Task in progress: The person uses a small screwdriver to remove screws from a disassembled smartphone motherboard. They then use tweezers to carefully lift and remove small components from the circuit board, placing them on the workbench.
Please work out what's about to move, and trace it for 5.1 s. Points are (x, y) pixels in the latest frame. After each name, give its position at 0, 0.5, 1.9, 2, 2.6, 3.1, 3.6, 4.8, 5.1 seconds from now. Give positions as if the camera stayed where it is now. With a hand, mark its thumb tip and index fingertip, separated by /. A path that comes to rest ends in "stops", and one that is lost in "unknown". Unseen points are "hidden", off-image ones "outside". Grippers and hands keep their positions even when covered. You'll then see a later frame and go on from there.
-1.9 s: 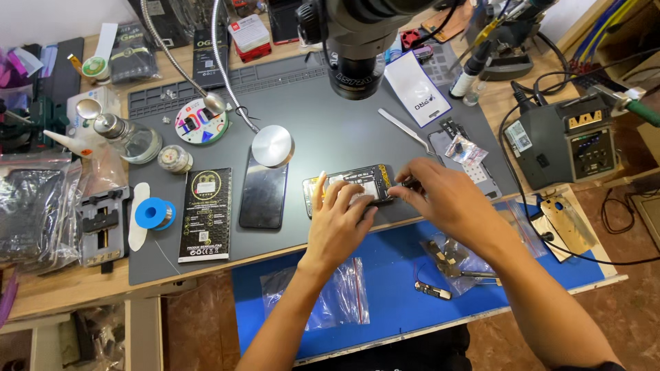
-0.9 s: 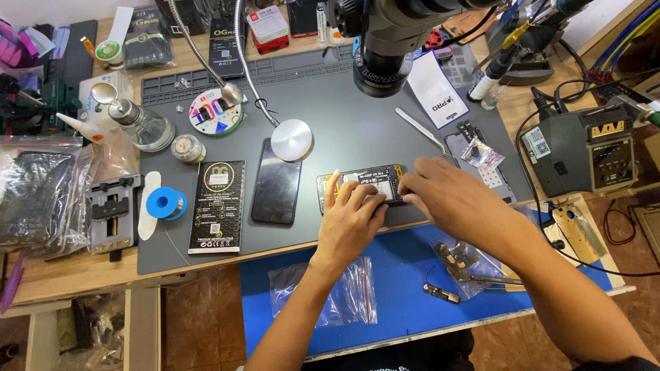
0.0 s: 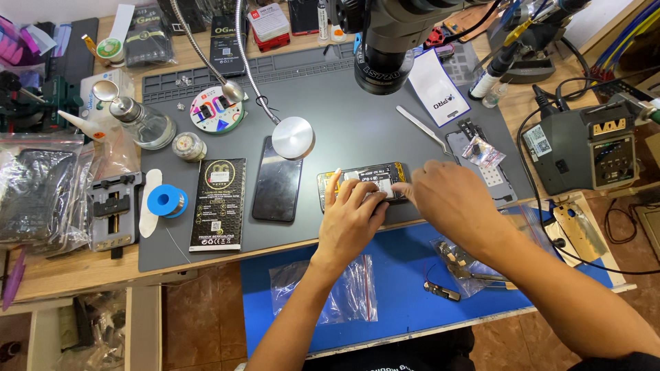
small precision screwdriver: hidden (400, 175) (403, 191) (403, 192) (402, 186) (419, 184) (412, 184) (432, 187) (426, 188)
left hand: (386, 202)/(383, 195) (387, 202)/(385, 195) (396, 203)/(393, 193) (397, 203)/(394, 193) (397, 205)/(395, 194) (397, 202)/(395, 191) (397, 202)/(394, 192) (398, 202)/(396, 199) (396, 200)/(396, 186)
right hand: (404, 190)/(428, 187) (408, 187)/(413, 180) (404, 190)/(425, 188) (408, 198)/(413, 189) (401, 201)/(414, 174) (418, 189)/(421, 179) (410, 191)/(422, 182) (429, 193)/(432, 180) (427, 193)/(432, 183)

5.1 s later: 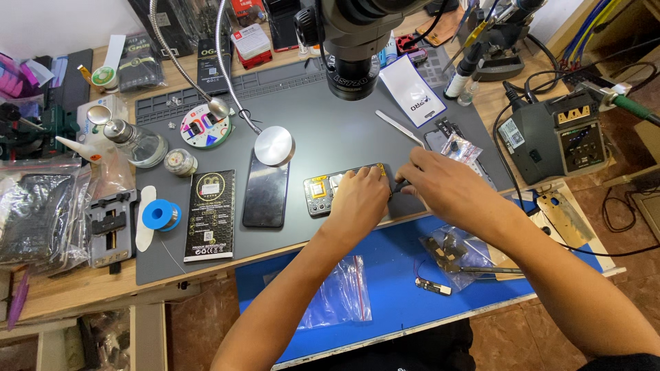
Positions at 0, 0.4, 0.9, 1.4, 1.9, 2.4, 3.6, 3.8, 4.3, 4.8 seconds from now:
small precision screwdriver: (403, 184) (393, 187) (383, 184) (385, 180) (396, 181) (408, 180) (455, 229) (450, 231) stops
right hand: (405, 189)/(408, 180) (407, 188)/(414, 189) (392, 191)/(396, 185) (392, 191)/(394, 173) (393, 191)/(406, 175) (403, 183)/(406, 175) (451, 225)/(449, 220) (448, 227)/(446, 222) (454, 233)/(450, 225) (452, 235)/(448, 226)

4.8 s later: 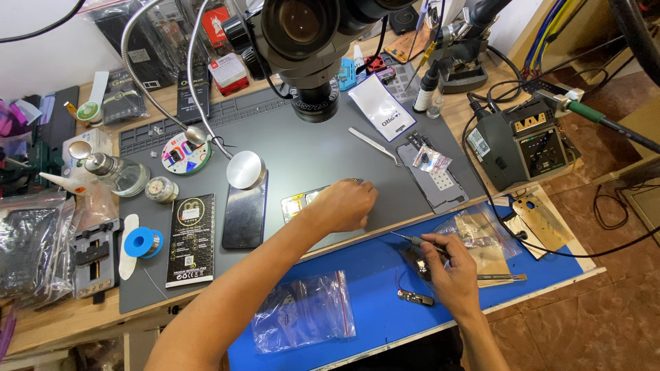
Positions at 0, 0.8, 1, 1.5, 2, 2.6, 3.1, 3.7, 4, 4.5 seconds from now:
small precision screwdriver: (424, 244) (444, 255) (434, 246) (410, 215) (413, 217) (391, 210) (373, 207) (366, 205) (346, 203) (344, 203)
left hand: (364, 214)/(364, 201) (419, 163)/(421, 163) (366, 194)/(372, 193) (355, 212)/(356, 206) (355, 211)/(361, 205) (348, 230)/(350, 216) (343, 230)/(345, 215) stops
right hand: (425, 246)/(422, 237) (442, 259)/(439, 249) (436, 250)/(433, 239) (406, 213)/(409, 207) (407, 217)/(409, 211) (388, 211)/(390, 205) (367, 206)/(370, 200) (364, 206)/(367, 201) (351, 208)/(352, 198) (357, 207)/(354, 199)

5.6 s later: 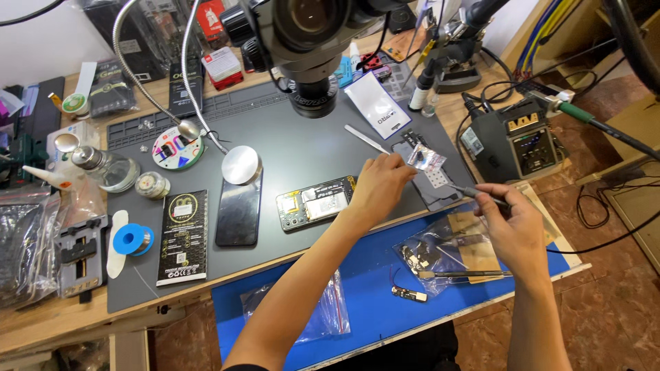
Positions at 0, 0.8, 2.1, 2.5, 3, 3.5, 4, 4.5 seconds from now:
small precision screwdriver: (480, 196) (380, 188) (338, 190) (341, 182) (340, 182) (340, 184) (351, 178) (372, 182)
left hand: (407, 175)/(413, 173) (342, 222)/(345, 212) (338, 222)/(339, 211) (338, 221)/(340, 210) (339, 221)/(340, 211) (338, 221)/(340, 210) (337, 221)/(338, 209) (346, 200)/(348, 197)
right hand: (483, 196)/(477, 189) (367, 191)/(372, 185) (340, 191)/(344, 182) (339, 188)/(342, 173) (337, 187)/(342, 179) (349, 193)/(336, 180) (344, 187)/(344, 175) (368, 189)/(368, 181)

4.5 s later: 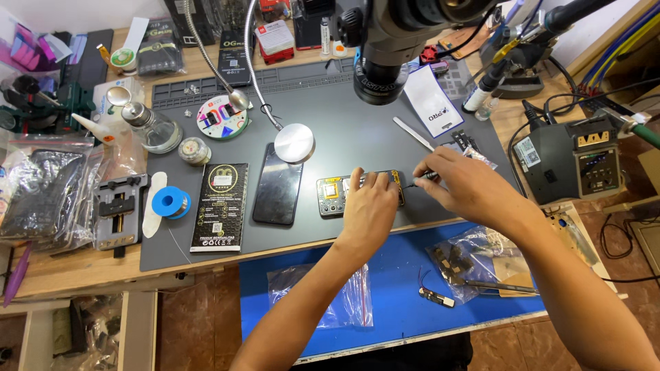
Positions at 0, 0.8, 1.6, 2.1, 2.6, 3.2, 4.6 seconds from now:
small precision screwdriver: (426, 178) hidden hidden hidden (412, 173) (426, 176) (484, 274)
left hand: (389, 194)/(391, 190) (389, 204)/(387, 197) (385, 210)/(388, 197) (385, 210)/(388, 197) (385, 209)/(387, 197) (383, 205)/(386, 195) (401, 178)/(393, 181)
right hand: (422, 184)/(422, 176) (405, 176)/(418, 180) (405, 178)/(412, 172) (394, 191)/(405, 166) (402, 176)/(411, 162) (421, 182)/(423, 173) (475, 269)/(471, 260)

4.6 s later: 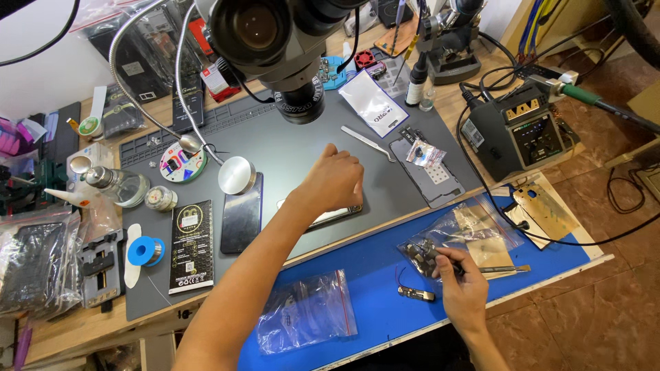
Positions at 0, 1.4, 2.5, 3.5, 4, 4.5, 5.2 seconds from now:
small precision screwdriver: (450, 263) (442, 267) (446, 264) (369, 181) (346, 177) hidden hidden
left hand: (353, 184)/(347, 189) (343, 203)/(358, 194) (416, 164)/(430, 155) (344, 218)/(344, 210) (341, 216)/(340, 209) stops
right hand: (440, 259)/(436, 251) (436, 267)/(435, 258) (440, 265)/(439, 257) (354, 182)/(360, 176) (339, 180)/(345, 173) (339, 171)/(353, 175) (330, 180)/(332, 164)

